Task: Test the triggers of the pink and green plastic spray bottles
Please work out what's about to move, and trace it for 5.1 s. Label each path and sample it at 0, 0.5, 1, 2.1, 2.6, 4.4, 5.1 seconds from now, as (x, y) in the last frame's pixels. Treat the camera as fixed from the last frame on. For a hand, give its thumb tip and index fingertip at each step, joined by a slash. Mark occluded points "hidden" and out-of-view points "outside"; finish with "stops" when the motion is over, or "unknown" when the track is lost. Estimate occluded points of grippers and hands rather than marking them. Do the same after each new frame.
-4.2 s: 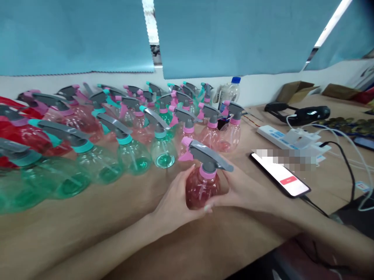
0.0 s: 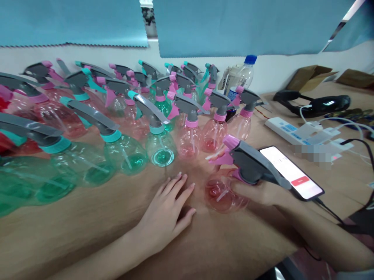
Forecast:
right hand: (227, 179)/(228, 179) (231, 176)/(240, 175) (226, 175)/(226, 176) (222, 175)/(222, 172) (222, 174)/(221, 176) (223, 172)/(211, 161) (223, 173)/(223, 173)

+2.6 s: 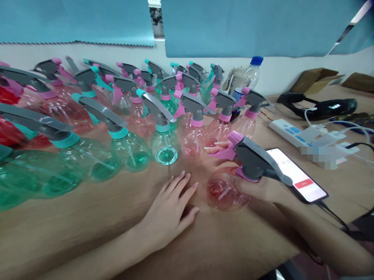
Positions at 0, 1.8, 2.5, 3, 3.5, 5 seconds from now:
right hand: (226, 173)/(226, 175) (228, 170)/(217, 160) (228, 172)/(229, 171) (231, 172)/(234, 173) (233, 174)/(236, 179) (227, 171)/(221, 166)

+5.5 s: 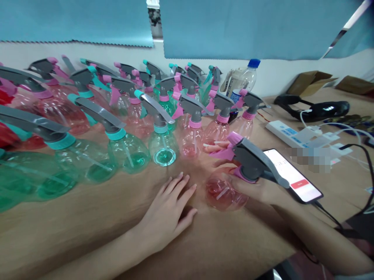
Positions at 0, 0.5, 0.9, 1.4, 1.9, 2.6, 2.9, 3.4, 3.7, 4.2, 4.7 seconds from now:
pink spray bottle: (233, 180) (232, 181) (233, 181) (236, 185) (233, 183) (230, 181) (226, 177) (247, 169) (292, 120) (274, 122) (260, 124)
left hand: (194, 210)/(196, 188) (194, 210)/(196, 188) (194, 209)/(196, 187) (193, 209)/(196, 188) (193, 209)/(196, 188) (194, 205)/(195, 185) (196, 201)/(196, 182) (221, 193)/(223, 178) (239, 183)/(242, 171) (241, 176)/(244, 164) (240, 176)/(245, 165)
right hand: (224, 175)/(226, 180) (226, 174)/(230, 179) (229, 176)/(233, 182) (230, 179)/(229, 178) unknown

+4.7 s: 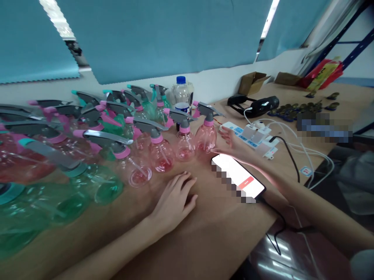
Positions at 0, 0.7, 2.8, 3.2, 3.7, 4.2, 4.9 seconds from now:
left hand: (193, 195)/(197, 181) outside outside outside (170, 252)/(151, 202) (135, 249)/(127, 214) (122, 253)/(120, 223)
right hand: (216, 142)/(214, 134) outside unknown

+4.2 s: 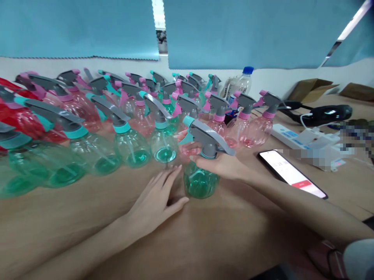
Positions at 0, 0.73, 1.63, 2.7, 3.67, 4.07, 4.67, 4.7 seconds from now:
green spray bottle: (202, 167) (185, 159) (173, 154) (192, 169) (220, 170) (219, 169) (230, 174) (228, 174)
left hand: (185, 198)/(183, 168) (174, 197)/(174, 175) (175, 198)/(174, 177) (194, 197)/(179, 151) (210, 202)/(197, 155) (212, 204)/(198, 155) (221, 215)/(210, 163) (221, 215)/(210, 164)
right hand: (194, 158)/(175, 140) (193, 158)/(173, 135) (182, 159)/(162, 140) (244, 172)/(248, 144) unknown

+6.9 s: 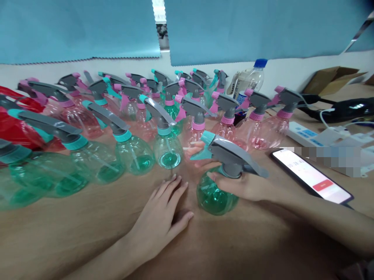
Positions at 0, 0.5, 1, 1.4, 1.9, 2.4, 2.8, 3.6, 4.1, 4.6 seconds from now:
right hand: (212, 177)/(188, 150) (209, 175)/(191, 152) (201, 183)/(191, 151) (204, 180)/(192, 153) (209, 177)/(201, 166) (212, 176)/(207, 172) (208, 178)/(194, 157) (207, 178)/(194, 155) (207, 176)/(191, 155) (210, 175)/(206, 177)

